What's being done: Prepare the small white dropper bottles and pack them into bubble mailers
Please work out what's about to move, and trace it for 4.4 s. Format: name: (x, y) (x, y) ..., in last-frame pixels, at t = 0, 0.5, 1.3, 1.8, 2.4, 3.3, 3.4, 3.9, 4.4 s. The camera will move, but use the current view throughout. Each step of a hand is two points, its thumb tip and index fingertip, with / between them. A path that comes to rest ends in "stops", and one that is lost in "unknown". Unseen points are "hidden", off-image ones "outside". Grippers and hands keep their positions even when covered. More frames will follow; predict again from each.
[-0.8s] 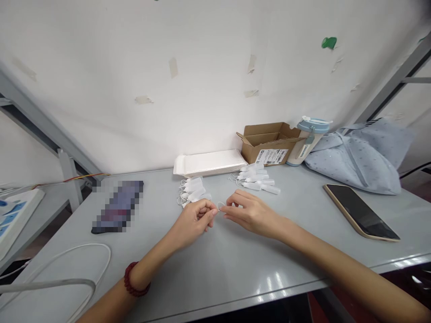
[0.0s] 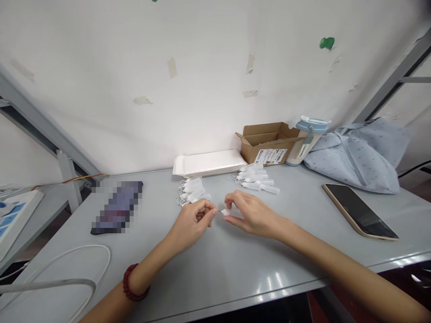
small white dropper bottle: (229, 213) (224, 201) (224, 205) (225, 202) (222, 202) (197, 196) (197, 196) (198, 197) hidden
small white dropper bottle: (252, 186) (252, 186) (252, 186) (252, 186) (252, 186) (249, 186) (249, 186) (247, 186) (230, 191)
left hand: (216, 211)/(217, 218) (210, 203)/(209, 210) (211, 208)/(211, 214) (207, 199)/(209, 211) (208, 202)/(205, 213) (186, 195)/(178, 207) (184, 192)/(177, 203) (184, 189)/(176, 202) (202, 197)/(200, 203)
right hand: (225, 218)/(226, 208) (230, 204)/(227, 200) (229, 207)/(226, 203) (229, 205)/(226, 200) (230, 204)/(227, 199) (254, 188)/(249, 188) (255, 188)/(251, 187) (252, 191)/(251, 189) (238, 189)/(233, 189)

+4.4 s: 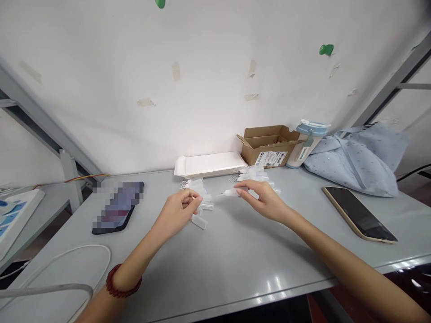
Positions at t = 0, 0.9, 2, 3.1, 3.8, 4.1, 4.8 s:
small white dropper bottle: (232, 192) (230, 201) (228, 205) (228, 205) (225, 209) (216, 202) (200, 192)
left hand: (204, 198)/(202, 204) (215, 207)/(216, 213) (216, 210)/(215, 217) (215, 206)/(215, 211) (215, 210)/(214, 217) (205, 198)/(203, 203) (187, 188)/(186, 190)
right hand: (239, 190)/(234, 191) (236, 194)/(233, 202) (233, 199)/(228, 207) (232, 197)/(242, 214) (229, 199)/(234, 217) (229, 202)/(229, 210) (249, 188)/(245, 188)

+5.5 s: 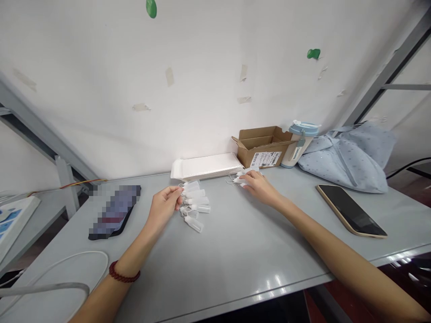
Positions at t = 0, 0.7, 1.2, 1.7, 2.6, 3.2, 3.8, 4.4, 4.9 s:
small white dropper bottle: (244, 179) (239, 177) (226, 193) (224, 197) (223, 200) (222, 205) stops
left hand: (184, 190)/(184, 192) (189, 190)/(189, 195) (211, 208)/(213, 208) (210, 207)/(213, 213) (209, 205)/(211, 212) (210, 208)/(211, 218) stops
right hand: (246, 185)/(240, 179) (244, 177)/(242, 175) (235, 187)/(233, 189) (233, 191)/(232, 193) (231, 194)/(230, 197) (228, 201)/(230, 206) (227, 200)/(228, 207) (229, 196)/(228, 204) (227, 199)/(227, 205)

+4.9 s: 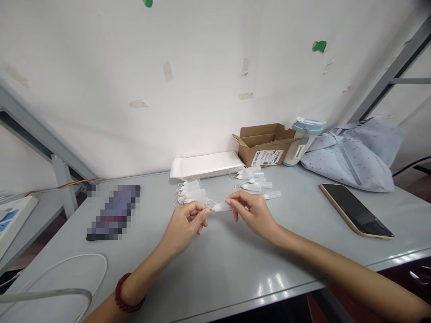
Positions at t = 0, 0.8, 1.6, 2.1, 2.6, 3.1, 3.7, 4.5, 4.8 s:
small white dropper bottle: (222, 207) (225, 202) (192, 185) stops
small white dropper bottle: (252, 187) hidden (249, 186) (249, 187) (249, 188) (239, 190) (227, 205) (226, 209) (226, 209)
left hand: (209, 210)/(209, 217) (207, 201)/(211, 211) (181, 186)/(180, 192) (182, 188)/(181, 192) (173, 185)/(175, 184) (201, 203)/(203, 197) (210, 211)/(213, 213) stops
right hand: (227, 199)/(227, 206) (231, 194)/(230, 201) (245, 181)/(241, 185) (249, 184)/(246, 185) (248, 188)/(245, 188) (236, 192)/(233, 191) (227, 210)/(223, 205) (226, 214)/(221, 207) (226, 215)/(221, 208)

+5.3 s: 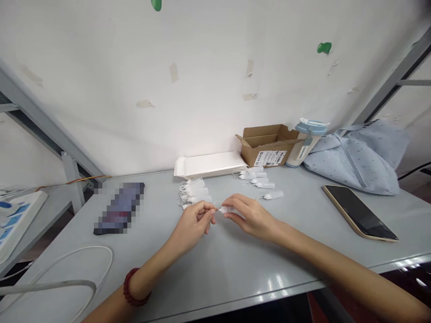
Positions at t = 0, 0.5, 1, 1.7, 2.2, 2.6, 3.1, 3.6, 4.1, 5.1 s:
small white dropper bottle: (228, 210) (222, 204) (222, 204) (222, 207) (224, 207) (223, 207) (220, 210) (222, 209) (199, 212) (207, 220)
small white dropper bottle: (274, 195) (274, 195) (274, 195) (274, 195) (274, 195) (274, 195) (274, 195) (274, 195) (265, 195) (248, 194)
left hand: (216, 211)/(218, 214) (211, 203)/(212, 207) (210, 204)/(211, 212) (213, 208)/(212, 217) (214, 206)/(215, 217) (213, 204)/(211, 213) (212, 207)/(207, 220) (212, 207)/(208, 218) (189, 207)/(182, 216) (197, 196)/(191, 211)
right hand: (227, 214)/(223, 209) (227, 211)/(223, 199) (228, 209)/(225, 205) (227, 211)/(227, 208) (228, 210)/(228, 206) (228, 211)/(227, 205) (225, 215)/(226, 210) (226, 215)/(225, 208) (264, 197)/(260, 202) (250, 199)/(244, 196)

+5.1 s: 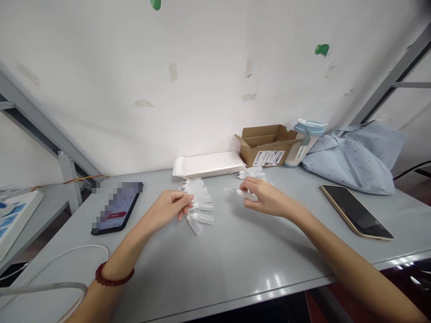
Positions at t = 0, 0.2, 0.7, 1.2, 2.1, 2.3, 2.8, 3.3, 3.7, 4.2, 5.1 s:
small white dropper bottle: (246, 194) (237, 202) (230, 206) (227, 210) stops
left hand: (196, 196)/(190, 211) (210, 203)/(204, 220) (213, 207)/(208, 222) (213, 204)/(215, 214) (211, 203)/(214, 214) (212, 204)/(214, 213) (215, 206)/(211, 221) (211, 204)/(214, 212) stops
right hand: (249, 199)/(243, 196) (240, 207)/(232, 203) (234, 210)/(226, 205) (233, 211)/(225, 208) (230, 214)/(224, 208) stops

